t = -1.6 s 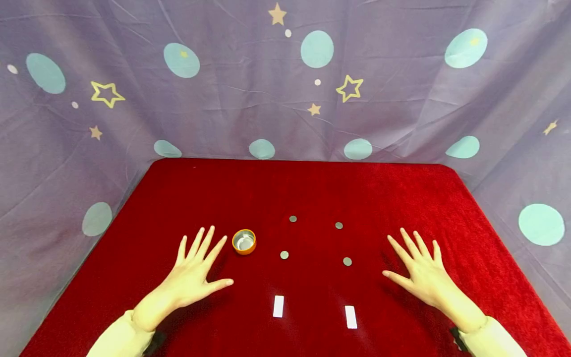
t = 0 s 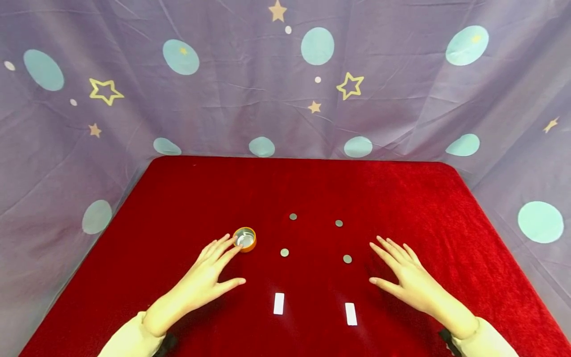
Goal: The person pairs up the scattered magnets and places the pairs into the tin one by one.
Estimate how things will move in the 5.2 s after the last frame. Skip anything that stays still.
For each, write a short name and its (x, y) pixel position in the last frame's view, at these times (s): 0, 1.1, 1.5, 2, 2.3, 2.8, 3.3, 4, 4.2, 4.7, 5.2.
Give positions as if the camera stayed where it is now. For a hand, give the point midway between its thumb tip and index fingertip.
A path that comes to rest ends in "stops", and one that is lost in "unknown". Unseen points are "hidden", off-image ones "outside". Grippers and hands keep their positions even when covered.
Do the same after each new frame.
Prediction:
rectangular silver magnet: (279, 303) (279, 303) (279, 303) (279, 303) (279, 303) (280, 304) (280, 306) (281, 306) (283, 303) (291, 301) (297, 301)
rectangular silver magnet: (351, 313) (351, 313) (351, 313) (351, 313) (351, 313) (351, 314) (352, 315) (349, 310) (345, 308) (338, 305) (330, 304)
left hand: (236, 263) (266, 282) (271, 290) (275, 298) (275, 301) (274, 304) (276, 305) (277, 302) (279, 298) (286, 295) (291, 295)
right hand: (365, 263) (348, 287) (345, 298) (343, 306) (340, 310) (340, 313) (340, 313) (339, 306) (337, 304) (329, 301) (321, 300)

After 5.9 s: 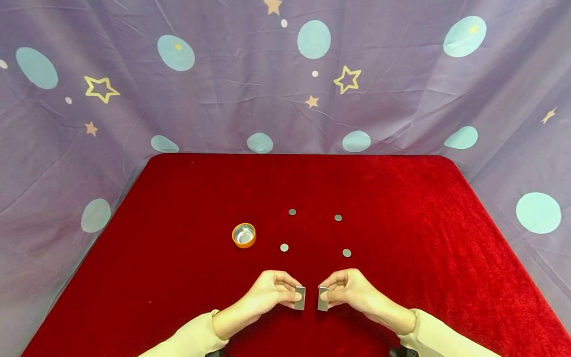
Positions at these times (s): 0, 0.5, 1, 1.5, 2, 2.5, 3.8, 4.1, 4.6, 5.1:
rectangular silver magnet: (300, 298) (305, 303) (304, 300) (301, 294) (294, 284) (286, 270) (261, 238) (257, 234) (254, 230) (252, 231)
rectangular silver magnet: (323, 298) (316, 303) (315, 300) (311, 294) (303, 285) (295, 272) (269, 240) (264, 236) (260, 232) (258, 233)
left hand: (295, 292) (300, 297) (299, 295) (296, 288) (284, 276) (258, 257) (231, 236) stops
right hand: (315, 294) (308, 297) (305, 294) (302, 288) (296, 279) (288, 265) (263, 234) (259, 231) (254, 227) (252, 228)

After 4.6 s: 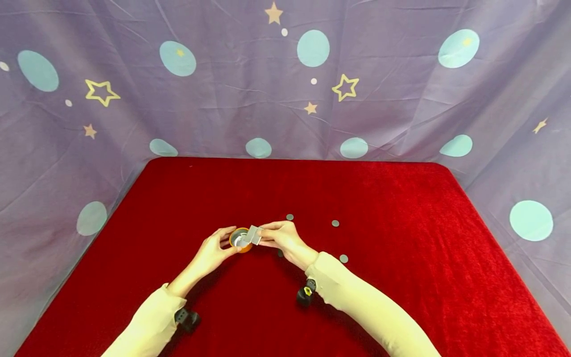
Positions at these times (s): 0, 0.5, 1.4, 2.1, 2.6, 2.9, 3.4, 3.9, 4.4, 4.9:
left hand: (231, 238) (232, 238) (234, 238) (234, 238) (234, 238) (234, 238) (234, 238) (235, 236) (254, 239) (271, 246)
right hand: (252, 231) (250, 232) (246, 230) (239, 230) (243, 232) (244, 232) (245, 234) (260, 240) (282, 246) (309, 248)

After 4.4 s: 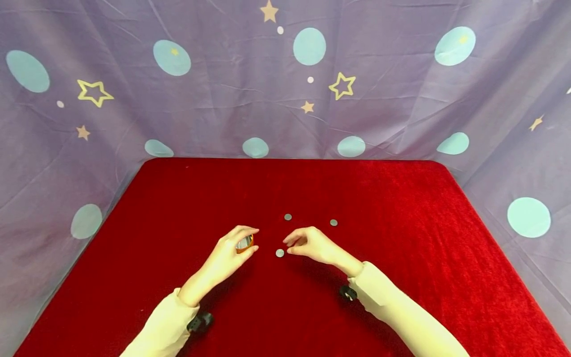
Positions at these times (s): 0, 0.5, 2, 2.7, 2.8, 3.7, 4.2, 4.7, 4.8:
round silver magnet: (279, 253) (279, 253) (280, 253) (284, 255) (286, 256) (295, 257) (301, 257) stops
round silver magnet: hidden hidden (343, 258) (341, 258) (340, 259) (327, 257) (322, 257) (318, 258) (317, 258)
left hand: (251, 240) (269, 247) (275, 255) (278, 256) (280, 257) (289, 258) (294, 258) stops
right hand: (280, 247) (307, 249) (336, 259) (336, 259) (335, 260) (321, 259) (316, 258) (312, 260) (311, 260)

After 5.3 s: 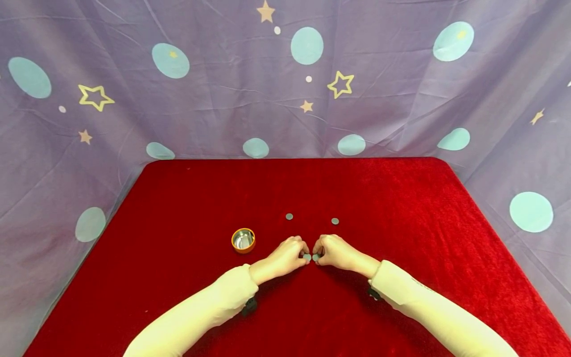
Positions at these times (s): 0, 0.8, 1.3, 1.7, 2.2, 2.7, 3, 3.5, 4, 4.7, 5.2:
round silver magnet: (307, 257) (307, 257) (307, 257) (308, 257) (307, 258) (306, 259) (306, 259) (306, 259) (292, 253) (268, 242) (257, 240)
left hand: (301, 259) (296, 257) (279, 251) (260, 248) (240, 244) (230, 240) stops
right hand: (310, 260) (308, 259) (304, 258) (301, 258) (300, 259) (301, 259) (301, 259) (299, 260) (285, 254) (261, 243) (251, 242)

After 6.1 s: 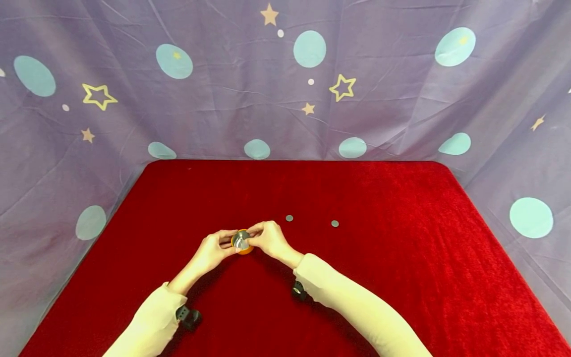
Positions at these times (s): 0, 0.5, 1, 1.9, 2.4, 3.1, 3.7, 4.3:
left hand: (232, 241) (232, 240) (232, 240) (233, 235) (248, 230) (265, 223) (280, 220) (286, 216)
right hand: (240, 238) (237, 237) (242, 237) (266, 241) (287, 237) (311, 230) (323, 224) (327, 223)

